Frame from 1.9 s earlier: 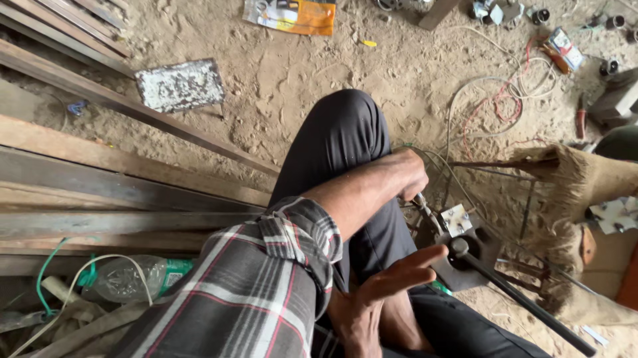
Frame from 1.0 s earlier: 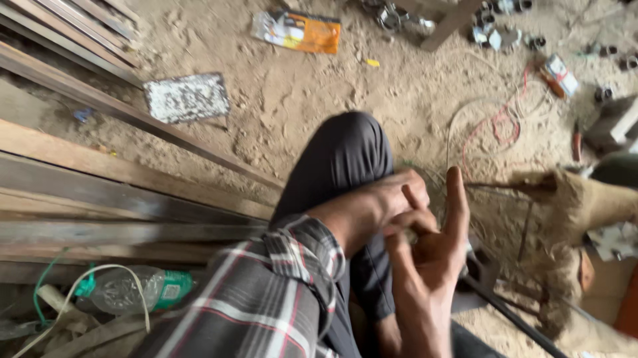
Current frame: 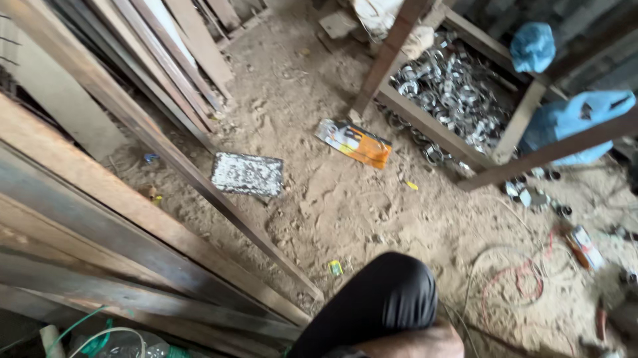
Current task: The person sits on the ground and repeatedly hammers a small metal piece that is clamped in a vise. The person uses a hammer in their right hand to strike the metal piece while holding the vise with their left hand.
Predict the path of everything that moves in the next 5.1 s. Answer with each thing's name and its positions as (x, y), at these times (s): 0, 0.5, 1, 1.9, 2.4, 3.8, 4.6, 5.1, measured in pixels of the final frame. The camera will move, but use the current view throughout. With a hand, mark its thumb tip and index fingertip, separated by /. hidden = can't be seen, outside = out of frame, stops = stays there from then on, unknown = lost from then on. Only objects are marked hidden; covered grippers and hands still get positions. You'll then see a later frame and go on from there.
metal pliers: hidden (439, 342) (441, 345) (431, 332) (427, 326) (422, 331) stops
small square metal plate with studs: hidden outside outside (459, 355) (454, 346) outside outside outside
left hand: (420, 342)/(424, 340) (418, 333)/(421, 330) (416, 324)/(419, 320) (414, 314)/(415, 310) (412, 307)/(413, 302) (409, 319)/(410, 316) stops
right hand: (451, 304)/(465, 286) outside/(449, 356) outside/(563, 276) outside/(497, 301) outside outside outside outside

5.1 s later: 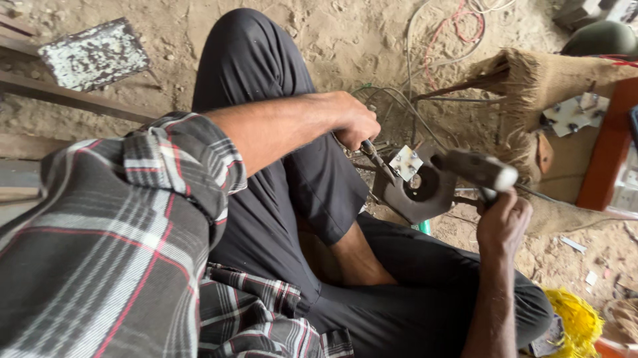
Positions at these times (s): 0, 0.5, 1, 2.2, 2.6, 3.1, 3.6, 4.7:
ball-peen hammer with black handle: (488, 195) (474, 188) (467, 195) (476, 216) (472, 210) (472, 212) (486, 192) (466, 196)
metal pliers: (369, 149) (367, 151) (369, 150) (383, 132) (381, 134) (371, 140) (371, 149) (367, 137)
small square metal plate with studs: (406, 163) (403, 163) (402, 162) (423, 134) (420, 139) (410, 157) (407, 173) (408, 166)
left hand: (348, 145)/(353, 144) (346, 144)/(356, 146) (347, 142)/(352, 144) (358, 129)/(359, 128) (356, 130)/(360, 129) (351, 135)/(365, 135) (352, 141)/(357, 139) (346, 129)/(355, 133)
right hand: (503, 191)/(488, 202) (495, 182)/(479, 206) (486, 181)/(471, 206) (482, 191)/(482, 202) (463, 186)/(467, 180) (468, 187)/(474, 205) (479, 175)/(480, 205) (443, 182)/(458, 195)

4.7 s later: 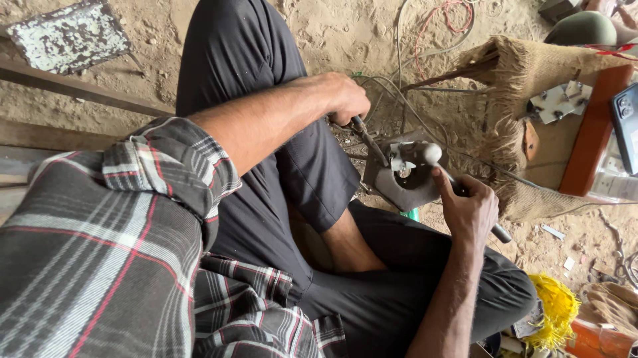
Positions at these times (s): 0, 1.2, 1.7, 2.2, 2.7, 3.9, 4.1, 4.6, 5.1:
ball-peen hammer with black handle: (458, 187) (460, 186) (459, 187) (457, 185) (459, 184) (475, 192) (484, 184) (463, 189) (460, 191)
left hand: (339, 119)/(348, 123) (332, 127)/(331, 123) (341, 116)/(336, 107) (339, 114)/(338, 110) (341, 123)/(338, 119) (341, 118)/(339, 113) stops
right hand: (435, 172)/(450, 186) (438, 170)/(452, 181) (437, 169)/(452, 180) (436, 169)/(450, 183) (438, 166)/(451, 182) (460, 172)/(469, 190) (474, 164)/(473, 190) (454, 169)/(457, 186) (447, 177)/(456, 189)

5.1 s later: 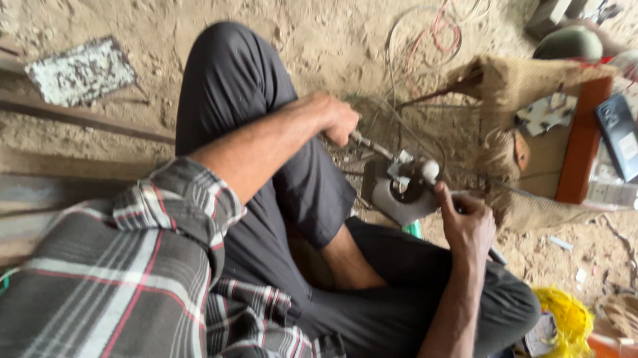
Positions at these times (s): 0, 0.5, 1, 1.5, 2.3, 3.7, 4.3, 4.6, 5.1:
ball-peen hammer with black handle: (453, 202) (461, 214) (464, 218) (463, 217) (462, 218) (463, 198) (461, 199) (469, 198) (459, 200)
metal pliers: (360, 139) (362, 152) (363, 153) (363, 151) (360, 154) (359, 137) stops
left hand: (338, 140)/(337, 133) (341, 153)/(339, 147) (339, 153)/(336, 150) (338, 152)/(338, 151) (335, 152)/(334, 153) (336, 134)/(335, 134) (340, 132)/(338, 129) (338, 133)/(337, 129) (333, 131)/(330, 132)
right hand: (439, 189)/(449, 199) (443, 198)/(446, 212) (445, 202)/(446, 220) (445, 198)/(445, 213) (446, 201)/(447, 216) (447, 177)/(454, 197) (441, 180)/(448, 191) (460, 178)/(457, 199) (439, 185)/(448, 203)

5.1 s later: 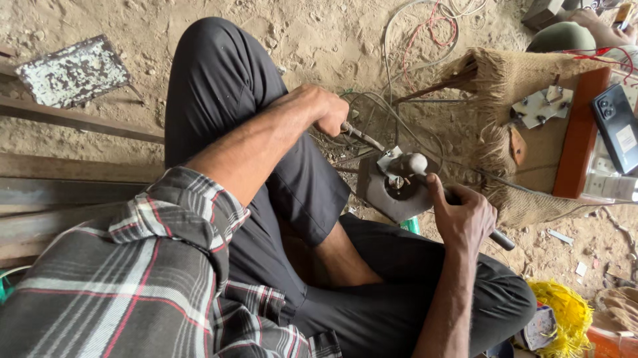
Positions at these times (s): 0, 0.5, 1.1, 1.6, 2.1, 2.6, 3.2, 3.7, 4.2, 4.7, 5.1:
ball-peen hammer with black handle: (452, 196) (456, 206) (454, 211) (466, 208) (465, 205) (460, 208) (455, 183) stops
metal pliers: (352, 131) (355, 142) (362, 156) (363, 150) (357, 134) (358, 131) (365, 129) stops
small square metal plate with studs: (392, 163) (393, 175) (399, 185) (403, 179) (399, 166) (401, 162) (408, 157) stops
left hand: (325, 128)/(322, 129) (333, 144)/(331, 139) (339, 161)/(335, 155) (344, 157)/(340, 152) (334, 139)/(330, 133) (336, 132)/(336, 129) (340, 130)/(340, 129) (340, 129)/(341, 127) (339, 130)/(339, 129) (336, 128)/(338, 126) (335, 128)/(337, 124)
right hand: (432, 180)/(442, 198) (432, 185)/(448, 201) (438, 202)/(449, 210) (446, 195)/(460, 204) (463, 182)/(463, 201) (444, 188)/(452, 196) (322, 168)/(326, 144) (304, 169)/(309, 153) (339, 167)/(341, 151) (375, 211)/(380, 182) (373, 212)/(379, 186)

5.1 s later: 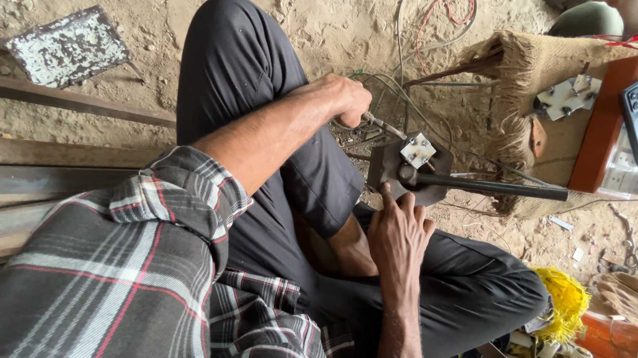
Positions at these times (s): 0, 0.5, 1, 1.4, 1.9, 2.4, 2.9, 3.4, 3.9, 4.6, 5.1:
ball-peen hammer with black handle: (477, 185) (477, 185) (477, 185) (477, 185) (477, 185) (477, 185) (477, 185) (482, 186) (473, 197) (468, 173) (473, 169)
right hand: (382, 210)/(389, 183) (383, 213)/(385, 191) (385, 211)/(395, 184) (388, 207)/(395, 181) (401, 193)/(401, 201) (290, 196)/(335, 156) (306, 187)/(318, 142) (477, 167)/(485, 175) (484, 180)/(478, 210) (489, 164)/(473, 188) (489, 164)/(473, 188)

